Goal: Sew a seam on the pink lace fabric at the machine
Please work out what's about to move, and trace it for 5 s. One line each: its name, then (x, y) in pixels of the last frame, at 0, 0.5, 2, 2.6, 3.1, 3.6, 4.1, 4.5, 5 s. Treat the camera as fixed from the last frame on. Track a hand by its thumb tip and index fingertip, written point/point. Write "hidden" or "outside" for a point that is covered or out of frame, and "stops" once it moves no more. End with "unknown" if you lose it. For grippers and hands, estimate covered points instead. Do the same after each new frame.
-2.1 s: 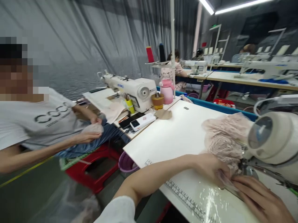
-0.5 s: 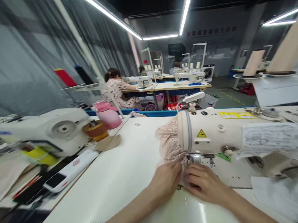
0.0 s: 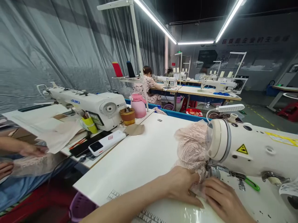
left hand: (201, 205)/(194, 186) (193, 177)/(194, 181) (200, 184)/(208, 174) (199, 184)/(208, 173) (203, 186)/(210, 173) (203, 185)/(211, 175) (205, 184)/(213, 175) (202, 181)/(210, 175) (198, 184)/(201, 181)
right hand: (208, 192)/(204, 198) (210, 191)/(206, 192) (211, 185)/(205, 185) (211, 183)/(206, 186) (217, 183)/(209, 186) (219, 180)/(215, 181) (220, 179)/(216, 178) (218, 180)/(210, 181) (212, 187)/(211, 191)

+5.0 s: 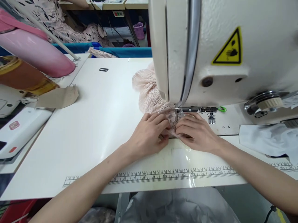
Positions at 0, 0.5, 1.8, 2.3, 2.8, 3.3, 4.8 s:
pink lace fabric: (151, 96) (153, 95) (152, 99) (154, 106) (153, 106) (152, 106) (149, 93)
left hand: (165, 134)/(168, 130) (170, 136)/(167, 138) (172, 137)/(180, 122) (169, 136)/(179, 121) (170, 135)/(180, 120) (171, 134)/(180, 119) (171, 129)/(176, 119)
right hand: (179, 133)/(178, 136) (175, 140)/(176, 143) (177, 136)/(175, 141) (175, 138)/(174, 143) (176, 137)/(175, 141) (181, 133)/(177, 138) (180, 127)/(174, 131)

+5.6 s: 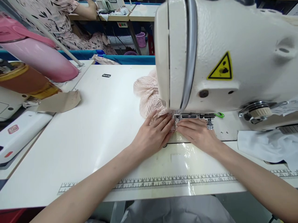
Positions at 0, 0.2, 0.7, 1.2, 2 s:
left hand: (172, 132)/(176, 121) (172, 132)/(175, 122) (172, 133)/(177, 122) (170, 135)/(181, 126) (172, 133)/(175, 119)
right hand: (181, 129)/(175, 131) (183, 127)/(177, 129) (184, 123)/(180, 123) (184, 126)/(182, 124) (177, 131)/(177, 123)

